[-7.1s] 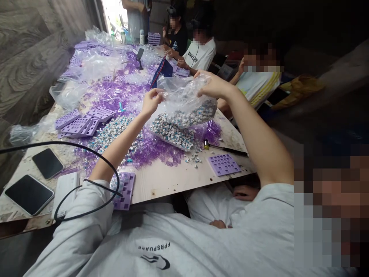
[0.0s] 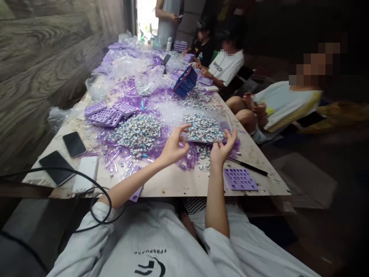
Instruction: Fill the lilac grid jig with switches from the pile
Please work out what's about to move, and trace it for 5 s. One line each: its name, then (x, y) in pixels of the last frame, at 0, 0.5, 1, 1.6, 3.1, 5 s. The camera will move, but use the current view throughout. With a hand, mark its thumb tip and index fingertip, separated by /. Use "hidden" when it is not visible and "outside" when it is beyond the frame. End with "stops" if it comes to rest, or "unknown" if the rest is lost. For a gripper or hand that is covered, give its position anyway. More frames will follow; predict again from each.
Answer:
lilac grid jig: (134, 189) (133, 182) (133, 181) (136, 184) (142, 181) (140, 179)
small white and blue switch: hidden hidden hidden (150, 144) (142, 174) hidden
left hand: (185, 145)/(192, 127) (134, 195)/(118, 175) (138, 200)/(124, 179) (136, 176)/(143, 168) (133, 174)/(138, 172) (132, 173)/(137, 173)
right hand: (215, 140)/(232, 128) (146, 179)/(144, 170) (140, 182)/(137, 174) (147, 144)/(146, 139) (145, 176)/(142, 174) unknown

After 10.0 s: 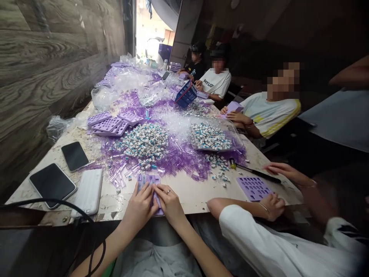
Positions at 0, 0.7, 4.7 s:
left hand: (153, 199)/(160, 187) (152, 193)/(146, 176) (134, 181)/(133, 171)
right hand: (160, 194)/(150, 184) (154, 187)/(160, 174) unknown

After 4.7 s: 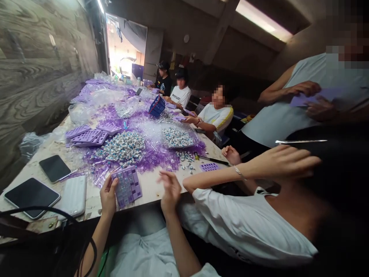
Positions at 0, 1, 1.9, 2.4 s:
small white and blue switch: hidden (144, 147) (134, 184) (134, 183)
left hand: (118, 178)/(116, 173) (130, 181)/(117, 168) stops

